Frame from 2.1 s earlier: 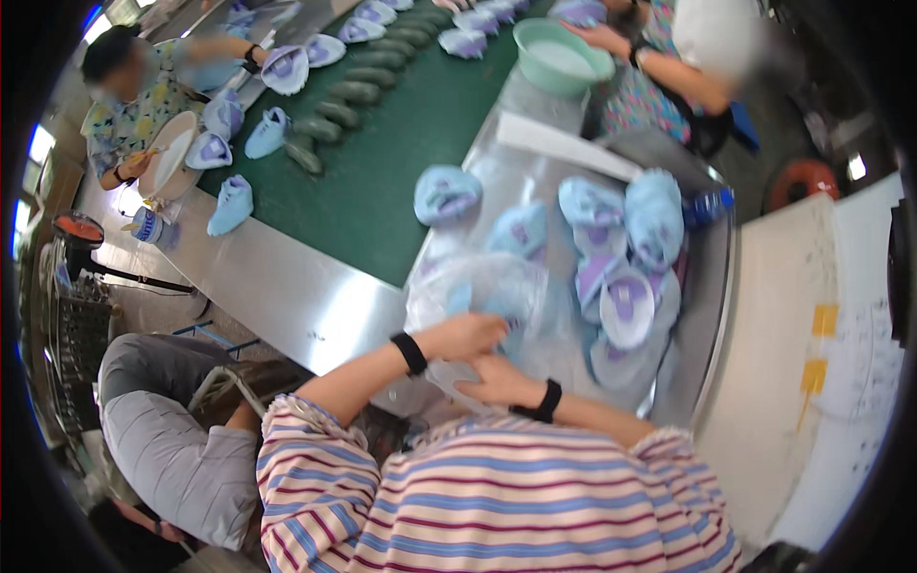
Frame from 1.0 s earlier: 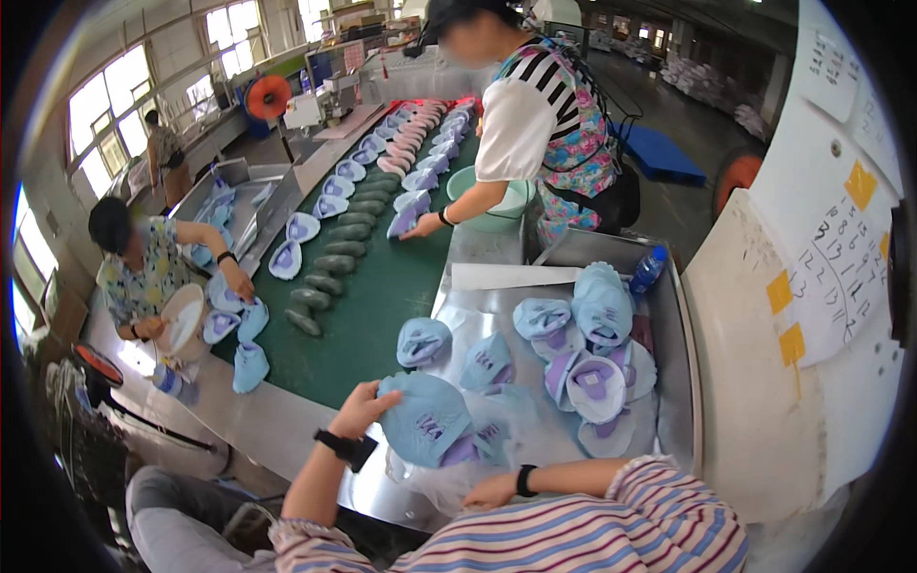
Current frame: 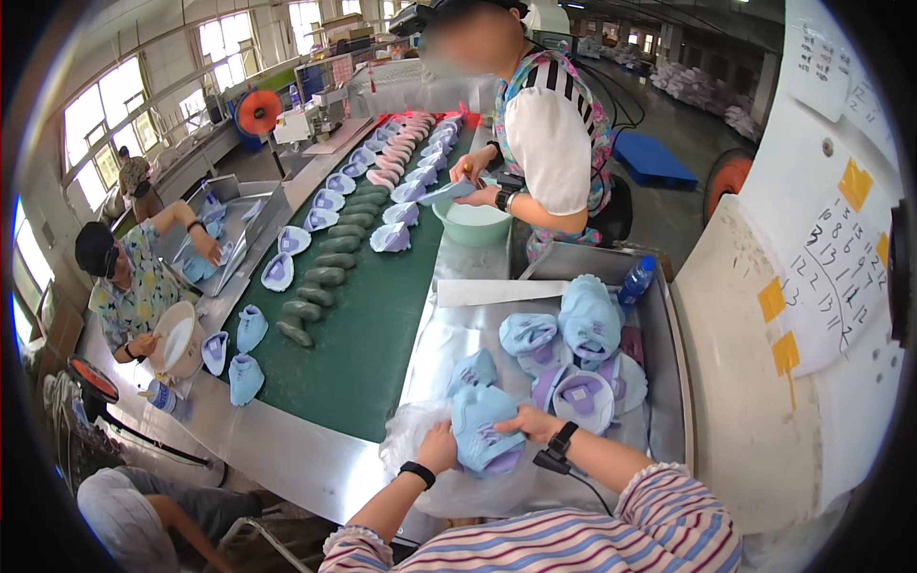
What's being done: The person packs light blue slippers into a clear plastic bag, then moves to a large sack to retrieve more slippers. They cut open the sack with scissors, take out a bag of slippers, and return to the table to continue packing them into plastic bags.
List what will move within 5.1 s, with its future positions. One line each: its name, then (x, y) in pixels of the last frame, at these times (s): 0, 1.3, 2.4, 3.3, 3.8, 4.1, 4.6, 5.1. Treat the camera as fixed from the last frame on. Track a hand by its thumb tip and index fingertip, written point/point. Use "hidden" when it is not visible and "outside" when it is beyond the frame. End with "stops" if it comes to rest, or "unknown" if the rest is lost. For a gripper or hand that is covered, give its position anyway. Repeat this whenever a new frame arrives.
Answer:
clear plastic bag: (458, 470) (458, 470) (458, 470) (458, 470) (458, 470) (458, 470) (458, 470) (532, 454)
stack of light blue slipper uppers: (487, 430) (455, 428) (473, 397) (468, 451) (284, 373) (243, 328) stops
left hand: (459, 450)/(456, 429) (434, 446)/(414, 419) (441, 425)/(439, 421) (431, 445)/(415, 419) (256, 380)/(240, 396) (337, 375)/(337, 364) (399, 453)/(389, 431) (455, 470)/(455, 459)
right hand: (495, 428)/(486, 417) (539, 397)/(527, 398) (514, 405)/(502, 390) (474, 433)/(470, 429) (499, 525)/(492, 513) (485, 521)/(481, 519) (547, 466)/(561, 419) (536, 480)/(533, 455)

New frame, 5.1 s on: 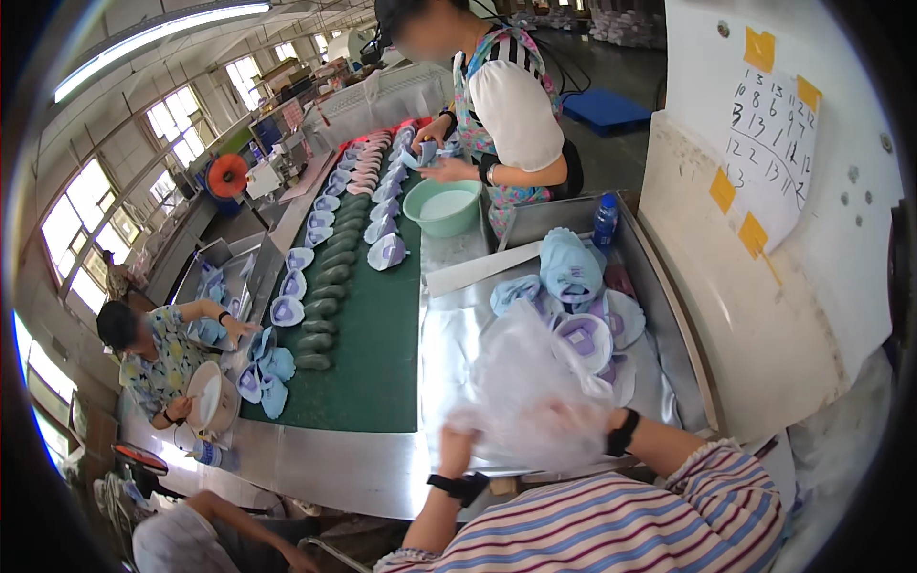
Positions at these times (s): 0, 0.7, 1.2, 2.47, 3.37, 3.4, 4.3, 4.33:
clear plastic bag: (533, 390) (516, 463) (631, 449) outside outside outside hidden hidden
left hand: (478, 429)/(476, 420) (440, 430)/(443, 438) (578, 483)/(609, 484) outside outside outside (763, 557)/(784, 538) (771, 544)/(792, 523)
right hand: (553, 420)/(543, 397) (578, 459)/(574, 448) (592, 519)/(598, 450) outside outside outside unknown

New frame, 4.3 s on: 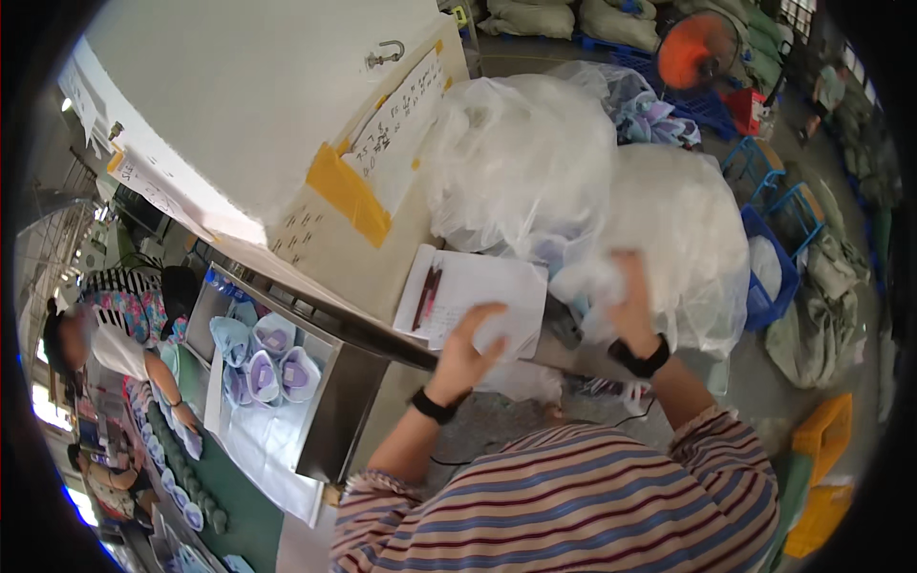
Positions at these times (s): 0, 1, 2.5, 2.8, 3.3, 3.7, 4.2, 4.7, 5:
large stuffed white plastic bag: (519, 165) (540, 128) (604, 528) (604, 555) (577, 548) (565, 563) (576, 534) (565, 527) (583, 539)
left hand: (507, 343)/(503, 307) (346, 42)/(361, 28) (754, 566)/(676, 524) outside outside (573, 543)/(582, 532) (631, 516)/(621, 521) (610, 521)/(610, 518) (622, 540)/(625, 534)
right hand: (594, 299)/(600, 268) (542, 134)/(544, 114) (548, 547)/(522, 549) (574, 511)/(558, 517) (656, 416)/(655, 414) (617, 538)/(606, 534) (596, 503)/(601, 498) (611, 522)/(598, 520) (630, 530)/(632, 523)

